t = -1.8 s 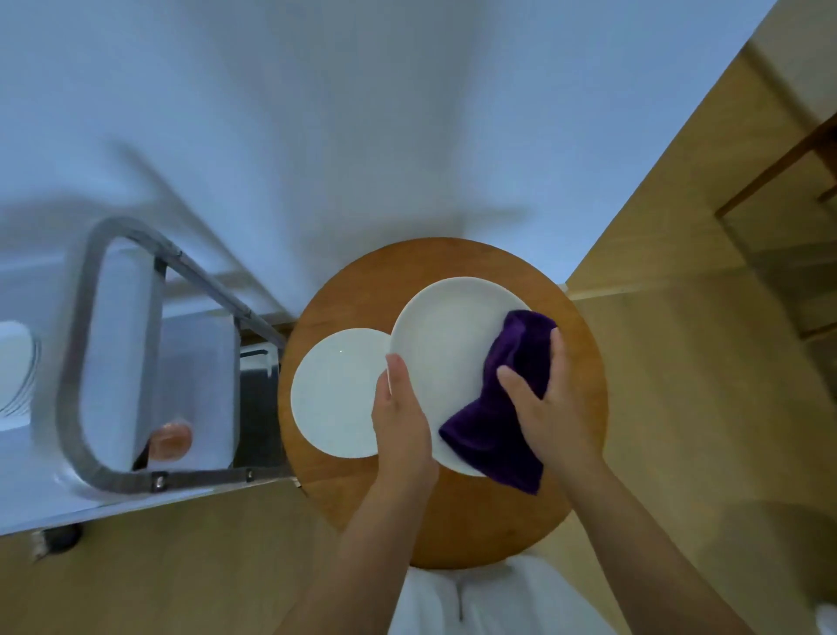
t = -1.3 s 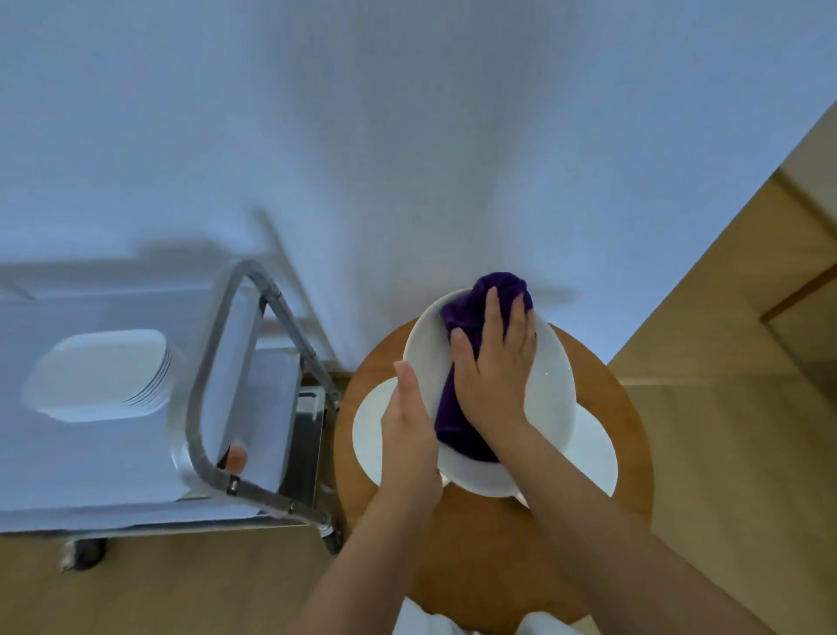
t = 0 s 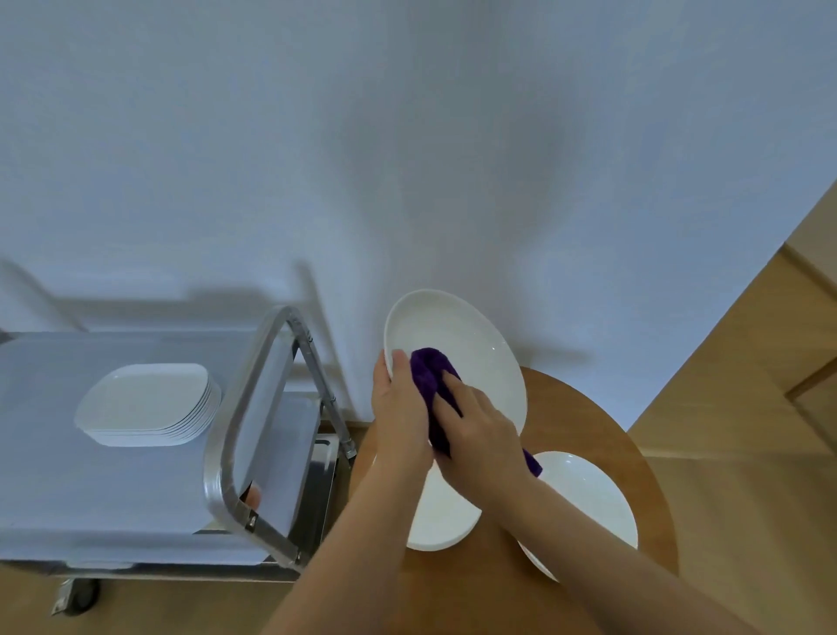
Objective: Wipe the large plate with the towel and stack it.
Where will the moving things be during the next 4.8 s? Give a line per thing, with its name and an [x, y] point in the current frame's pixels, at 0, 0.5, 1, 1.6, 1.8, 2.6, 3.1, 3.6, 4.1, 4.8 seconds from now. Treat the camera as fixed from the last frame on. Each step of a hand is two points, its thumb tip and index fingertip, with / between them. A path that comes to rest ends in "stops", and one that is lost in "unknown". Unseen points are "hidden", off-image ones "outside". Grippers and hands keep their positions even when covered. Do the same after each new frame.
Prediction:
purple towel: [438, 393] [495, 391] [411, 392] [535, 420] [541, 429] [428, 334] [504, 331] [519, 372] [532, 367] [497, 387]
large round white plate: [455, 371] [467, 415] [452, 380] [460, 385] [460, 375] [426, 402] [439, 379] [434, 349] [463, 437] [432, 367]
left hand: [398, 354]/[404, 351] [399, 359]/[420, 363] [380, 347]/[407, 350] [380, 332]/[380, 343] [403, 375]/[396, 371] [448, 398]/[423, 370] [446, 402]/[406, 349] [447, 367]/[392, 335] [408, 380]/[444, 366] [470, 374]/[478, 354]
right hand: [427, 442]/[425, 395] [492, 411]/[478, 367] [389, 420]/[383, 370] [491, 417]/[483, 371] [510, 399]/[503, 372] [405, 351]/[403, 302] [509, 304]/[514, 268] [502, 326]/[512, 321] [501, 330]/[495, 354] [495, 354]/[497, 345]

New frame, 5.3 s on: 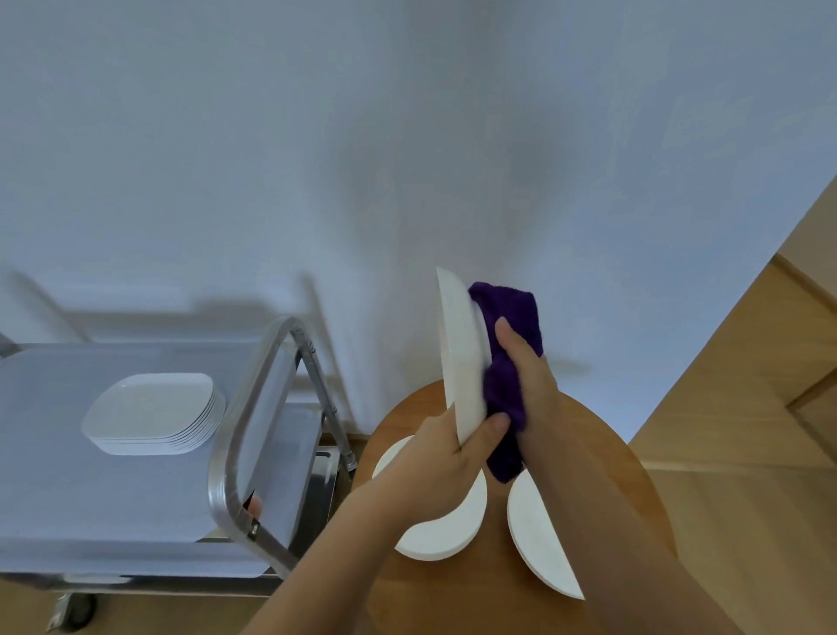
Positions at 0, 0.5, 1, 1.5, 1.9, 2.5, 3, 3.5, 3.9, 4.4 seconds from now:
purple towel: [506, 367] [467, 374] [541, 384] [481, 395] [465, 445] [423, 451] [486, 528] [505, 546] [497, 532] [533, 536]
large round white plate: [464, 356] [391, 356] [431, 385] [435, 369] [440, 391] [441, 397] [420, 503] stops
left hand: [504, 412]/[505, 419] [385, 336]/[413, 336] [367, 374]/[406, 357] [403, 338]/[403, 363] [391, 350]/[412, 357] [378, 363]/[419, 380] [375, 461]/[400, 464] [383, 484]/[390, 495] [377, 496]/[352, 500] [459, 516]/[455, 515]
right hand: [489, 320]/[475, 324] [448, 380]/[472, 337] [512, 330]/[503, 342] [453, 404]/[475, 405] [442, 440]/[454, 440] [400, 433]/[377, 399] [489, 510]/[484, 517] [507, 530]/[497, 522] [498, 513]/[492, 504] [538, 513]/[533, 508]

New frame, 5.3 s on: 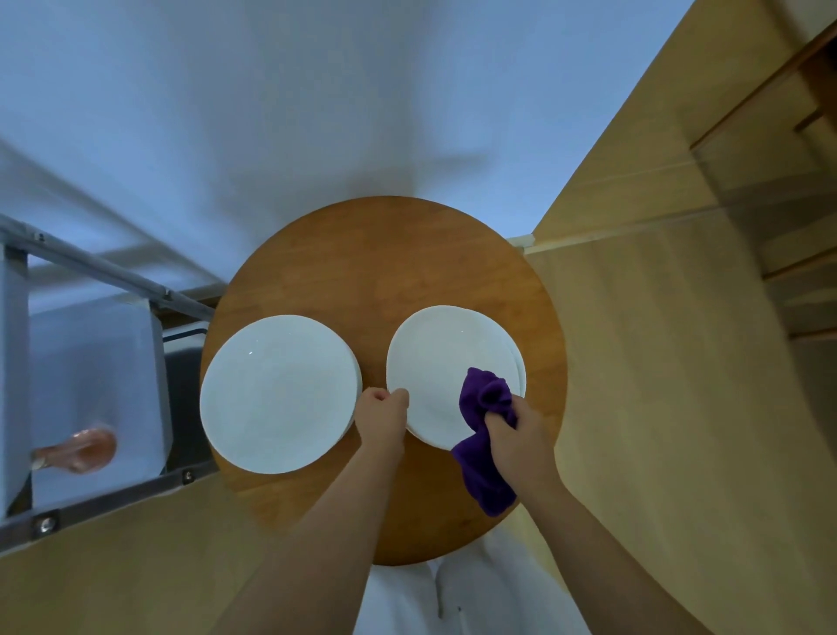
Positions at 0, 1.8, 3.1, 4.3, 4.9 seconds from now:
purple towel: [483, 432] [44, 469] [228, 366] outside [73, 432]
large round white plate: [454, 377] [137, 373] [181, 427] [42, 386] [34, 438]
left hand: [398, 396]/[395, 398] outside/[92, 376] outside/[19, 365] outside outside
right hand: [489, 409]/[487, 416] outside [237, 447]/[173, 364] outside outside

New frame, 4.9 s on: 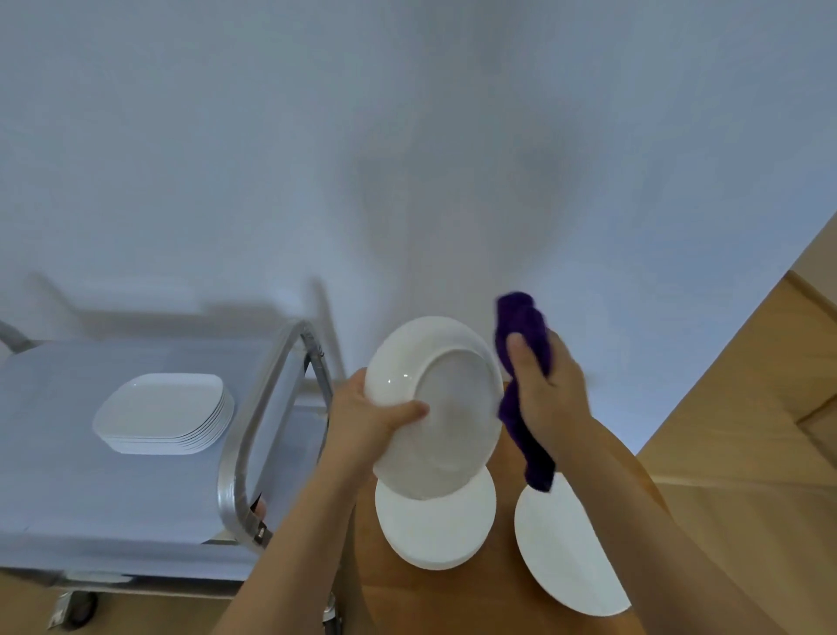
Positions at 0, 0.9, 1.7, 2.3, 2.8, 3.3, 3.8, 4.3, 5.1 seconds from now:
purple towel: [521, 380] [522, 406] [518, 415] [505, 450] [527, 481] [558, 440] [443, 410] [473, 467] [503, 524]
large round white plate: [434, 407] [443, 365] [437, 400] [462, 374] [465, 404] [431, 416] [468, 436] [447, 481] [431, 490]
left hand: [427, 405]/[396, 370] [439, 372]/[399, 346] [405, 360]/[426, 352] [508, 430]/[497, 412] [486, 454]/[442, 353] [357, 391]/[390, 385] [406, 397]/[431, 393] [381, 435]/[418, 440] [382, 466]/[371, 481]
right hand: [511, 334]/[504, 333] [499, 356]/[504, 343] [513, 368]/[503, 366] [504, 360]/[459, 382] [512, 404]/[496, 406] [571, 366]/[560, 390] [431, 418]/[418, 380] [466, 475]/[452, 451] [489, 489]/[487, 476]

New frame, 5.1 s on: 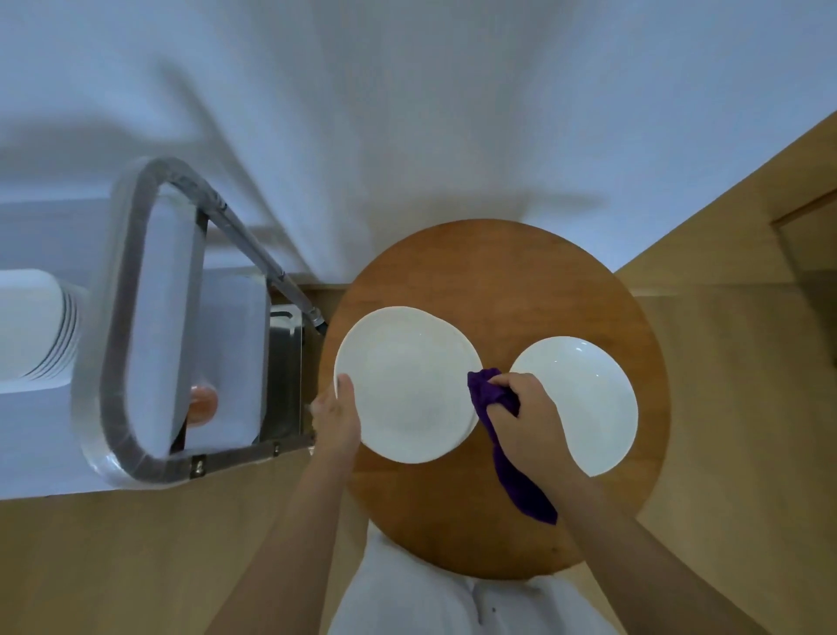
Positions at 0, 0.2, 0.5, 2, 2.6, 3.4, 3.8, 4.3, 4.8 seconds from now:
purple towel: [504, 439] [500, 432] [505, 439] [654, 486] [587, 449] [507, 418] [550, 418] [504, 355] [538, 411]
large round white plate: [408, 384] [407, 383] [410, 388] [406, 410] stops
large round white plate: [575, 405] [575, 405] [575, 405] [565, 406] [585, 415] [558, 394] [539, 377] [533, 307] [461, 403]
left hand: [342, 369]/[332, 378] [337, 369]/[314, 372] [352, 387]/[328, 393] [517, 385]/[515, 392] [511, 391]/[528, 388] [437, 391]/[477, 343] [455, 305]/[487, 304] [438, 294]/[456, 282] [410, 288]/[422, 316]
right hand: [484, 393]/[483, 382] [484, 391]/[483, 378] [489, 398]/[487, 382] [650, 442]/[646, 431] [609, 430]/[670, 394] [454, 452]/[426, 351] [562, 478]/[511, 439] [472, 438]/[466, 374] [571, 458]/[503, 422]

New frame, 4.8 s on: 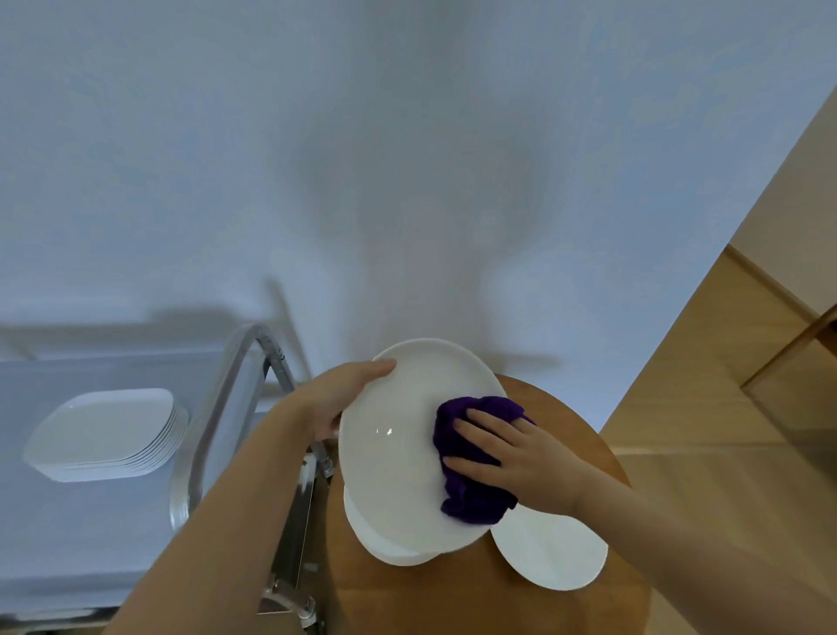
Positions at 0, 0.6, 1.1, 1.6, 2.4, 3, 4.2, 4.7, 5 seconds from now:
purple towel: [477, 456] [467, 450] [420, 472] [438, 417] [468, 427] [516, 444] [494, 404] [484, 424] [498, 376]
large round white plate: [425, 445] [420, 416] [452, 400] [424, 375] [425, 403] [427, 435] [418, 448] [417, 407] [420, 404]
left hand: [393, 363]/[401, 385] [379, 348]/[397, 362] [381, 362]/[420, 387] [348, 350]/[375, 353] [364, 386]/[357, 397] [366, 388]/[387, 376] [374, 395]/[385, 384] [404, 373]/[419, 373] [367, 346]/[418, 341]
right hand: [510, 503]/[450, 454] [491, 510]/[439, 455] [402, 455]/[371, 431] [424, 400]/[431, 343] [449, 437]/[459, 410] [513, 405]/[495, 421] [487, 376]/[473, 380] [466, 403]/[454, 400] [483, 366]/[474, 359]

